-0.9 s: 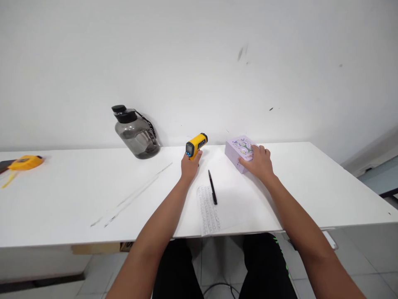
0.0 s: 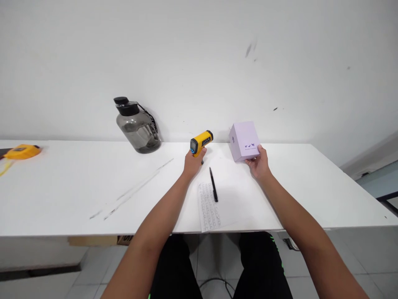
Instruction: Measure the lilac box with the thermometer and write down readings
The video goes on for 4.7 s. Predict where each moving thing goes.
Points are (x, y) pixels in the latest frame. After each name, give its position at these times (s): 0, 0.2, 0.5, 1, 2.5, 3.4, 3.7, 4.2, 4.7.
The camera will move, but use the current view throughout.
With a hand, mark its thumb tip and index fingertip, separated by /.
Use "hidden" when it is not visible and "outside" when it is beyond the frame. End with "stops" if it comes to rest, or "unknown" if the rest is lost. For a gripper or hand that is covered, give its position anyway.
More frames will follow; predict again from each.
yellow infrared thermometer: (200, 144) (203, 145) (209, 148) (209, 148) (215, 152) stops
lilac box: (244, 141) (242, 138) (235, 141) (236, 142) (240, 146) stops
left hand: (205, 149)/(203, 150) (208, 151)/(204, 151) (213, 155)/(210, 154) (217, 156)/(214, 152) (221, 161)/(217, 157) stops
right hand: (259, 145)/(252, 146) (261, 144)/(250, 143) (256, 146)/(244, 145) (255, 146)/(246, 148) (257, 143)/(251, 148) (259, 141)/(253, 147) stops

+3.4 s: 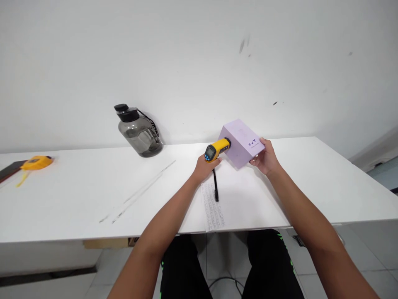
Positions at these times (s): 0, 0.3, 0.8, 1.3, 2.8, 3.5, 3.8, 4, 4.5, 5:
yellow infrared thermometer: (216, 150) (217, 150) (217, 150) (217, 149) (218, 150) (219, 151) (216, 150) (210, 149) (210, 154) (209, 154)
lilac box: (241, 144) (242, 144) (242, 143) (242, 143) (242, 141) (241, 144) (247, 143) (252, 140) (250, 145) (253, 146)
black pen: (216, 185) (216, 185) (216, 185) (216, 185) (216, 185) (216, 185) (216, 185) (216, 185) (216, 185) (206, 189)
left hand: (222, 160)/(218, 156) (223, 160)/(218, 156) (223, 161)/(219, 156) (222, 160)/(219, 156) (222, 159)/(219, 155) (225, 161)/(220, 155) (219, 162)/(211, 146) (214, 160)/(205, 146) (213, 163)/(204, 154) (212, 161)/(204, 155)
right hand: (259, 137)/(254, 143) (260, 137)/(255, 144) (261, 137)/(255, 144) (261, 137)/(255, 143) (261, 139)/(255, 143) (258, 140)/(253, 145) (262, 139)/(260, 143) (266, 137)/(265, 141) (246, 151)/(252, 143) (214, 180)/(214, 180)

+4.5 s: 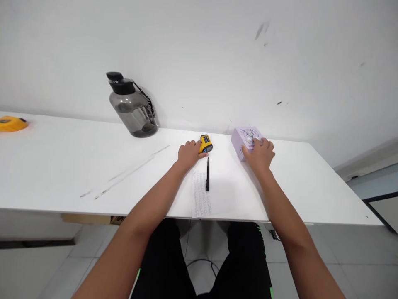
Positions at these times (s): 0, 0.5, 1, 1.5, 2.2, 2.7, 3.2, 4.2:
black pen: (208, 174) (197, 177) (209, 173) (224, 167) stops
right hand: (242, 147)/(250, 140) (206, 170)/(206, 170) (209, 168)/(208, 160) (206, 167)/(209, 172) (205, 167)/(210, 175) stops

